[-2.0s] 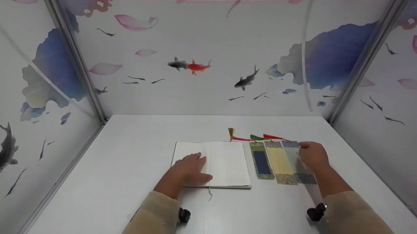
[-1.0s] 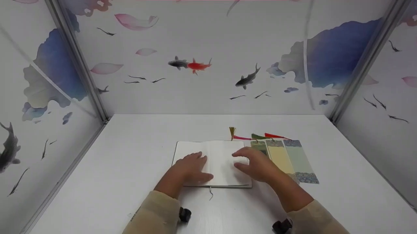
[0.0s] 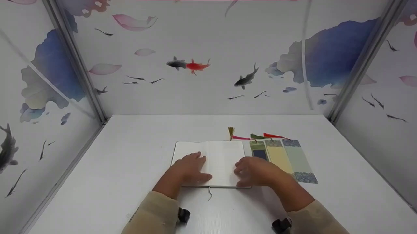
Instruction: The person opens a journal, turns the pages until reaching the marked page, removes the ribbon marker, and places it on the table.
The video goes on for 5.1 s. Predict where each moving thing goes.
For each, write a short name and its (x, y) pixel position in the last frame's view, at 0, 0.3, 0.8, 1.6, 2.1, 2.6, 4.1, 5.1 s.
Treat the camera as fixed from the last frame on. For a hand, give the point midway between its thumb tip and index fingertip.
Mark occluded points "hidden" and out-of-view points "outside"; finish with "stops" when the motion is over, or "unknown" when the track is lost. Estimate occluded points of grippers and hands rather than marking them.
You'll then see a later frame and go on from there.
right hand: (237, 180) (239, 182) (240, 172) (236, 160) (241, 154) (237, 168) stops

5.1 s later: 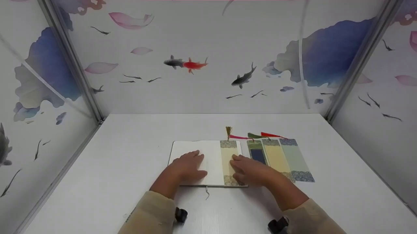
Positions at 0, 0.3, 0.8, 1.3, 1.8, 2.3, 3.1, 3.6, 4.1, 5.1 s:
cream bookmark with olive-gold tassel: (229, 162) (229, 162) (228, 163) (233, 162) (234, 161) (242, 156) (292, 153) hidden hidden (315, 162)
right hand: (234, 168) (233, 168) (225, 161) (231, 158) (243, 151) (252, 144) (302, 143) unknown

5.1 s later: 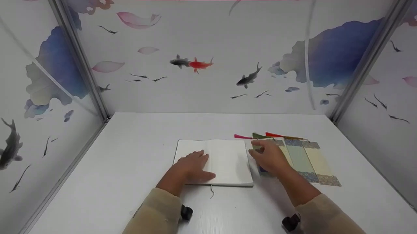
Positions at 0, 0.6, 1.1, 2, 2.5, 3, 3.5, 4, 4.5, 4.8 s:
green-covered journal: (214, 162) (214, 162) (214, 162) (210, 162) (211, 160) (212, 158) (217, 160) (225, 161) stops
left hand: (214, 164) (214, 164) (214, 163) (195, 153) (195, 137) (197, 129) (212, 135) (226, 143) (228, 144) (229, 144)
right hand: (253, 147) (228, 161) (229, 173) stops

